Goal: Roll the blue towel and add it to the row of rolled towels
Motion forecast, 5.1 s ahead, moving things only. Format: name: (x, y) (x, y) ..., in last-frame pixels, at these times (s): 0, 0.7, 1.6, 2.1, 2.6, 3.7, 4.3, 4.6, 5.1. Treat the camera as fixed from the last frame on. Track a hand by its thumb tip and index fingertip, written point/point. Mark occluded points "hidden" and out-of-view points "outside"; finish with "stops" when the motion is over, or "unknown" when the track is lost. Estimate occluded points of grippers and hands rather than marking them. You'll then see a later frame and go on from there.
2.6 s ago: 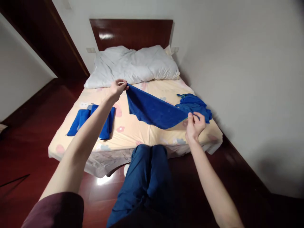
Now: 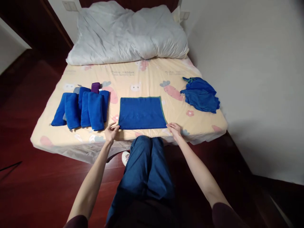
left hand: (119, 126)/(116, 122) (121, 111)/(118, 109) (121, 98)/(120, 97) (124, 101)/(123, 99) (124, 100)/(121, 100) (134, 102)/(132, 97) (133, 114)/(130, 108) (140, 123)/(140, 115) (126, 132)/(125, 123)
right hand: (166, 124)/(170, 125) (160, 109)/(163, 109) (159, 97)/(161, 98) unknown

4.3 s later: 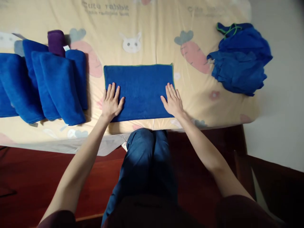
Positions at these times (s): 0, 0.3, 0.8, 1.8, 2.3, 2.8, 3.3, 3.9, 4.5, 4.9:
left hand: (126, 98)/(122, 86) (139, 113)/(138, 100) (118, 125)/(116, 112) (106, 122)/(110, 113) (105, 118)/(108, 113) (104, 115)/(105, 119) (104, 116)/(103, 122) (104, 115)/(103, 121) (106, 115)/(105, 116) (116, 121)/(113, 111)
right hand: (161, 97)/(164, 84) (148, 111)/(149, 97) (166, 119)/(166, 106) (178, 117)/(172, 109) (179, 113)/(173, 107) (178, 110)/(177, 109) (178, 108)/(176, 108) (178, 108)/(176, 108) (178, 107)/(178, 106) (177, 112)/(175, 105)

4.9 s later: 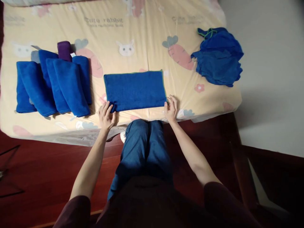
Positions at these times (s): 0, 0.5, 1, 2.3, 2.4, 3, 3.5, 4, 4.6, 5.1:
left hand: (116, 113)/(113, 105) (115, 113)/(115, 104) (110, 110)/(110, 103) (109, 111)/(109, 107) (109, 109)/(108, 107) (106, 109)/(107, 111) (109, 111)/(107, 110) (117, 115)/(116, 106) (112, 112)/(112, 106) (107, 109)/(106, 105)
right hand: (167, 102)/(166, 97) (163, 108)/(161, 99) (167, 105)/(164, 96) (167, 106)/(165, 103) (168, 103)/(166, 104) (169, 100)/(169, 100) (169, 102)/(170, 101) (165, 107)/(162, 102) (167, 105)/(163, 98) (168, 102)/(168, 99)

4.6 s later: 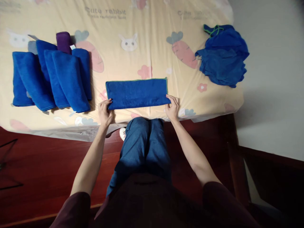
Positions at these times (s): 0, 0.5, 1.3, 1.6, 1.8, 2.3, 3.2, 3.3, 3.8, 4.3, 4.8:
blue towel with green trim: (137, 94) (137, 94) (137, 98) (136, 98) (137, 98) (137, 98) (138, 99) (138, 101) (138, 99) stops
left hand: (112, 109)/(112, 102) (108, 105)/(106, 101) (106, 106)/(103, 104) unknown
right hand: (169, 104)/(165, 96) (169, 100)/(169, 97) (170, 99)/(171, 98) (169, 99)/(169, 99) (169, 99)/(169, 99) (168, 100)/(163, 99) (170, 103)/(166, 99) (170, 104)/(166, 100) (168, 98)/(172, 101) (167, 94)/(168, 98) (156, 95)/(155, 86)

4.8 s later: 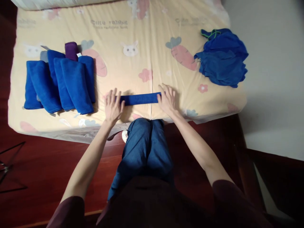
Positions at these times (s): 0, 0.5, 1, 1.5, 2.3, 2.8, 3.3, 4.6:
blue towel with green trim: (140, 99) (140, 99) (141, 100) (139, 99) (41, 81) (39, 92) (48, 93) (48, 93)
left hand: (125, 102)/(122, 93) (125, 107)/(119, 95) (119, 102)/(118, 103) (115, 91)/(113, 94) outside outside outside (146, 117)/(146, 117)
right hand: (156, 96)/(156, 88) (158, 100)/(155, 92) (165, 100)/(160, 93) (165, 103)/(160, 99) (79, 125)/(81, 119) (71, 121)/(69, 118) (76, 144)/(80, 127) (211, 49)/(214, 44)

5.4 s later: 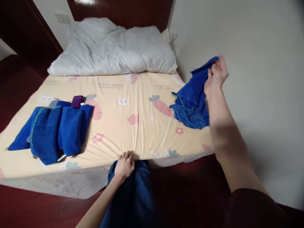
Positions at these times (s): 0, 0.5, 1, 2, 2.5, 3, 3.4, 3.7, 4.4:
plain bright blue towel: (197, 85) (157, 128) (127, 180) outside outside (98, 225) (119, 194) (131, 162) (143, 188)
left hand: (132, 160)/(132, 160) (125, 172)/(129, 171) outside/(113, 221) unknown
right hand: (213, 64)/(219, 57) (184, 124)/(180, 121) (116, 225)/outside outside outside (219, 227)/(207, 208) (242, 151)/(235, 144) (260, 136)/(258, 138) (263, 160)/(263, 156)

